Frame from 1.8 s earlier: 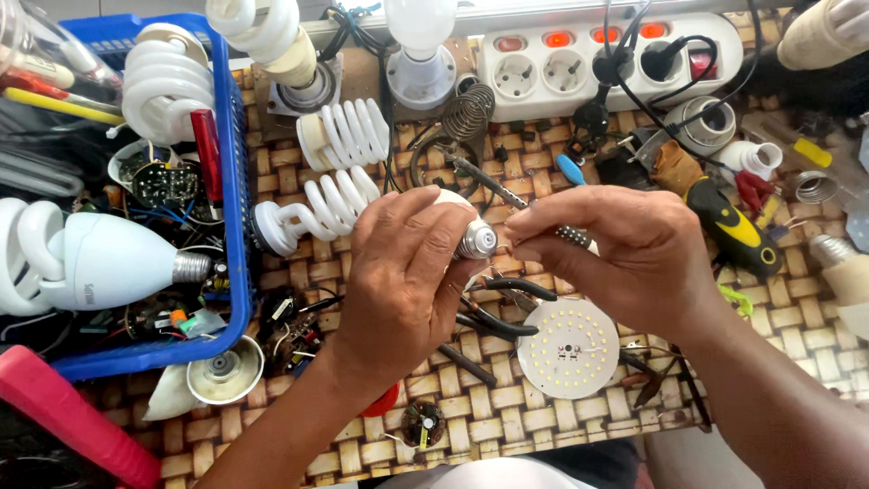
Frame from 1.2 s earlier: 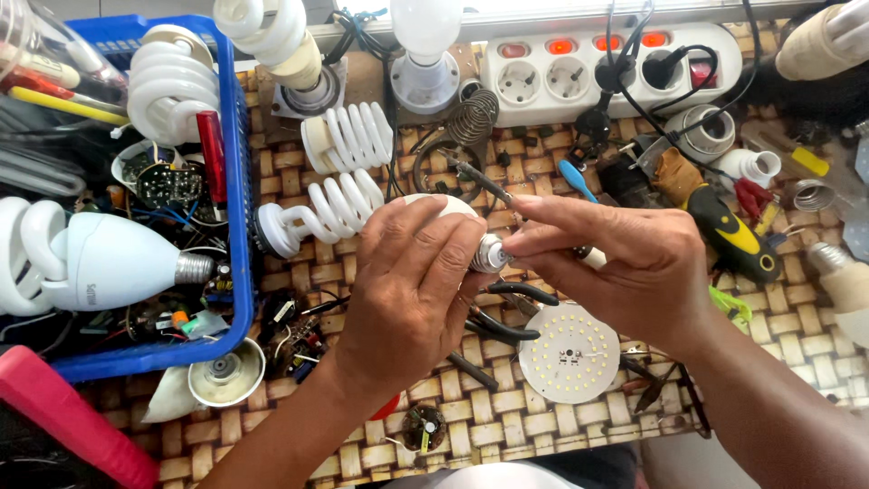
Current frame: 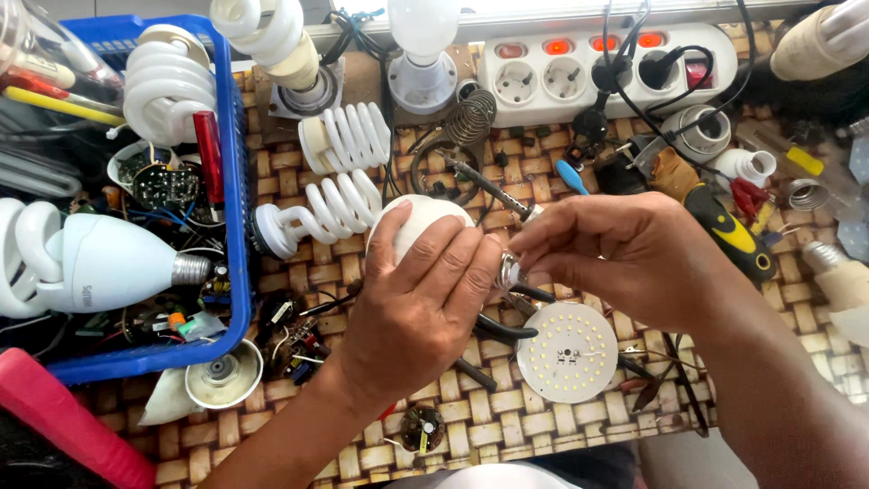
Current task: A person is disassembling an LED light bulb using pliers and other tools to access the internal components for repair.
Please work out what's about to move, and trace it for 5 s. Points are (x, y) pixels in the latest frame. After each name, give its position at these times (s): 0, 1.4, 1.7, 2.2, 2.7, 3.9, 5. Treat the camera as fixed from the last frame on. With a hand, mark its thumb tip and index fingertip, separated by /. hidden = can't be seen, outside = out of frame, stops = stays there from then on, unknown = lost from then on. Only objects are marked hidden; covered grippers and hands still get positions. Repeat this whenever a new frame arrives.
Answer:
white LED bulb housing with screw base and wires: (432, 239) (450, 250) (436, 238) (449, 243) (461, 245) (457, 249) (458, 253)
black-handled pliers: (508, 315) (485, 307) (510, 295) (662, 214) (503, 216) (506, 229) (527, 196)
left hand: (505, 274)/(497, 239) (461, 240)/(439, 197) (432, 220)/(406, 174) (451, 224)/(428, 181) (472, 239)/(446, 196) (478, 256)/(454, 209) (473, 255)/(454, 206)
right hand: (529, 273)/(517, 254) (495, 293)/(496, 282) (534, 271)/(533, 271) (723, 191)/(546, 245) (506, 258)/(499, 180) (517, 265)/(503, 199) (550, 238)/(546, 176)

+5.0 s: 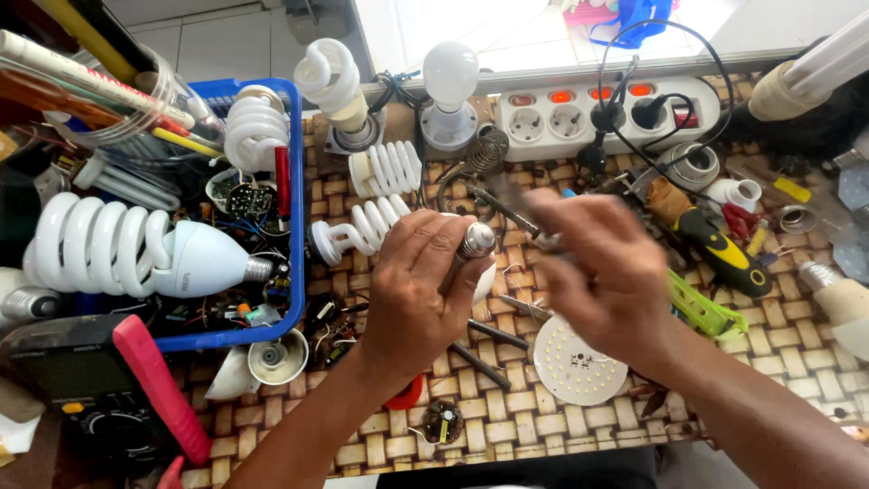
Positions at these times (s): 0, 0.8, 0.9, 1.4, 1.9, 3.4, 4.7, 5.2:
white LED bulb housing with screw base and wires: (474, 258) (467, 250) (468, 243) (470, 260) (474, 281) (478, 266) (472, 267) (438, 244)
black-handled pliers: (527, 211) (527, 213) (502, 221) (500, 243) (557, 193) (542, 219) (521, 258) (523, 225)
left hand: (486, 259)/(471, 221) (487, 259)/(469, 223) (490, 255)/(469, 218) (483, 259)/(465, 228) (480, 258)/(473, 214) (498, 269)/(478, 227) (491, 266)/(470, 232) (443, 235)/(421, 190)
right hand: (550, 250)/(543, 197) (539, 250)/(539, 190) (525, 257)/(516, 206) (507, 279)/(502, 220) (571, 229)/(554, 178) (549, 257)/(540, 197) (514, 283)/(513, 228) (528, 256)/(525, 217)

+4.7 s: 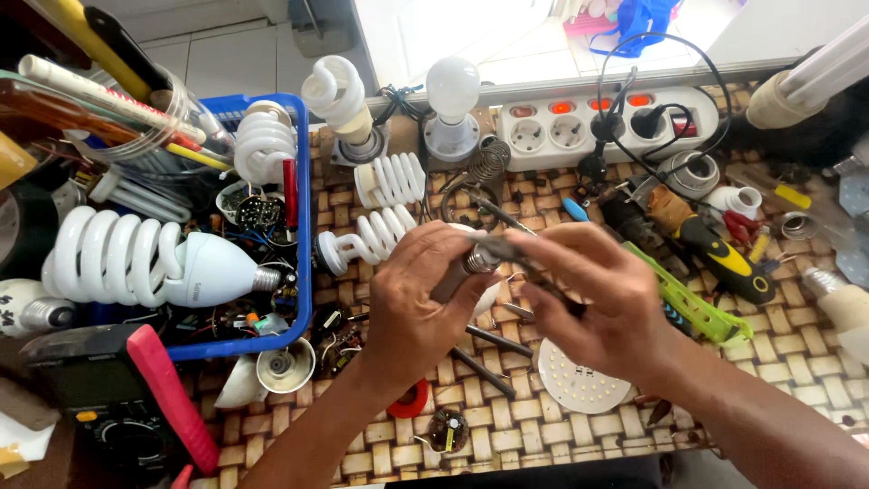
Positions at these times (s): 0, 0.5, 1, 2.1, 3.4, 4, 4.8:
white LED bulb housing with screw base and wires: (479, 276) (446, 253) (447, 260) (492, 266) (511, 301) (504, 328) (499, 328)
black-handled pliers: (527, 266) (529, 233) (501, 316) (553, 314) stops
left hand: (498, 274)/(477, 241) (451, 244)/(429, 201) (430, 230)/(411, 196) (485, 262)/(485, 224) (514, 277)/(507, 221) (518, 278)/(514, 257) (524, 257)/(516, 263)
right hand: (521, 291)/(519, 237) (534, 264)/(530, 226) (498, 325)/(507, 298) (488, 340)/(528, 197) (514, 243)/(511, 248) (503, 251)/(507, 245) (535, 228)/(529, 215)

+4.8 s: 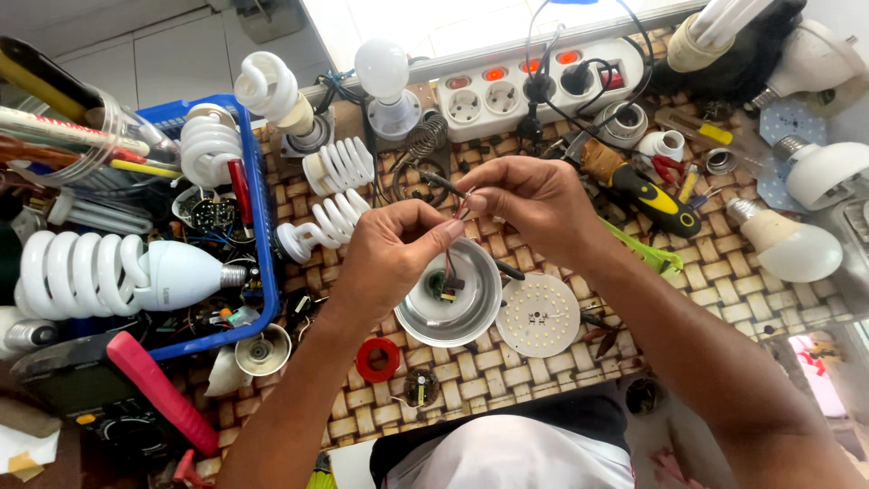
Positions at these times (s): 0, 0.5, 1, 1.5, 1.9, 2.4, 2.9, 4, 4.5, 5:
white LED bulb housing with screw base and wires: (448, 292) (448, 294) (451, 292) (459, 291) (456, 293) (455, 296) (451, 293) (401, 295) stops
left hand: (461, 224)/(457, 231) (464, 230)/(460, 228) (462, 233)/(457, 221) (464, 228)/(454, 219) (456, 235)/(453, 220) (454, 238)/(448, 226) (452, 234)/(449, 223) (397, 230)/(390, 217) stops
right hand: (469, 197)/(463, 185) (464, 215)/(455, 189) (465, 209)/(456, 195) (475, 197)/(468, 186) (473, 211)/(463, 198) (474, 210)/(465, 195) (473, 205)/(463, 197) (486, 175)/(471, 178) stops

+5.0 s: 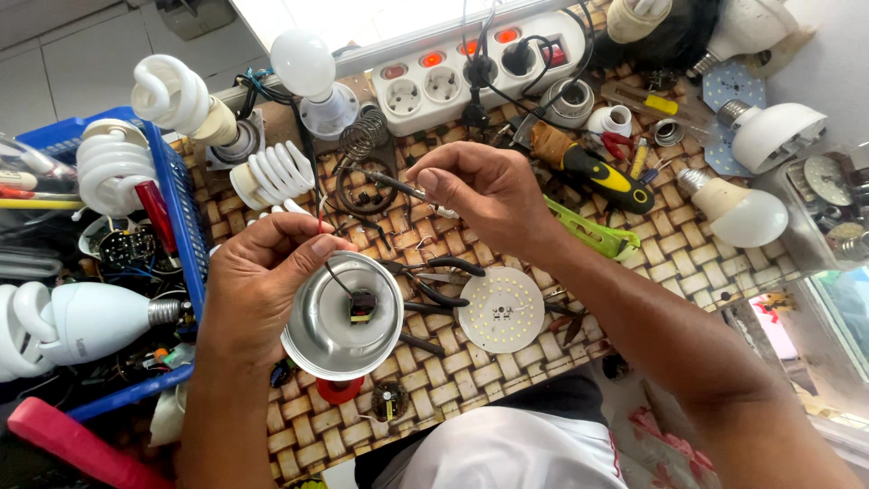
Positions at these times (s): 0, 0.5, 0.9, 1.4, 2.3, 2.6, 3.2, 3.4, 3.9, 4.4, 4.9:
white LED bulb housing with screw base and wires: (344, 316) (350, 321) (380, 332) stops
left hand: (331, 245)/(322, 233) (341, 247)/(334, 234) (382, 263)/(377, 247) (382, 260)/(380, 244) (389, 253)/(382, 244) (387, 252)/(380, 243) stops
right hand: (422, 176)/(411, 180) (418, 183)/(407, 185) (393, 249)/(390, 241) (395, 232)/(405, 233) (399, 223)/(401, 225) stops

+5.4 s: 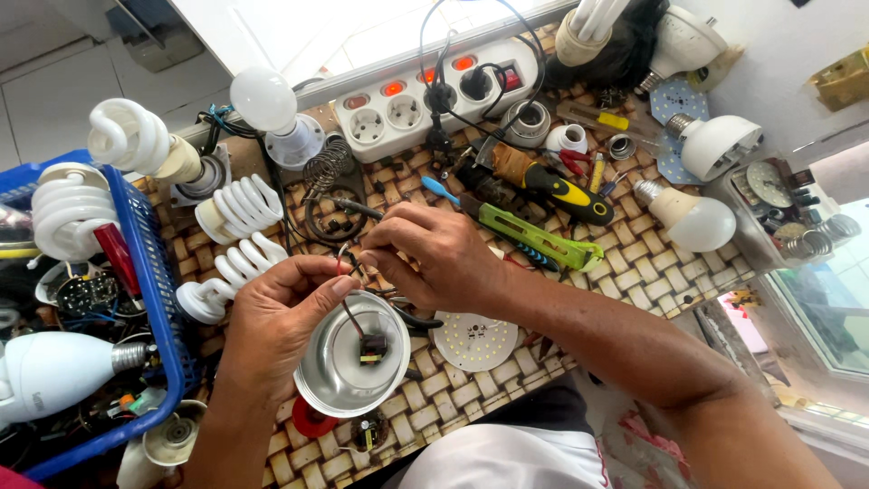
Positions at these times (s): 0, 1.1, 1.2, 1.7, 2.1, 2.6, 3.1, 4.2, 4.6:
left hand: (351, 278)/(345, 267) (353, 278)/(346, 265) (351, 284)/(345, 270) (350, 284)/(346, 270) (350, 284)/(346, 270) (350, 284)/(356, 272) (350, 281)/(357, 278) (338, 276)/(342, 277) (331, 286)/(336, 285)
right hand: (363, 249)/(363, 250) (363, 248)/(364, 249) (363, 252)/(370, 248) (364, 251)/(369, 248) (363, 252)/(370, 249) (366, 253)/(371, 249) (373, 248)/(376, 246) (377, 238)/(379, 235) (454, 308)/(460, 277)

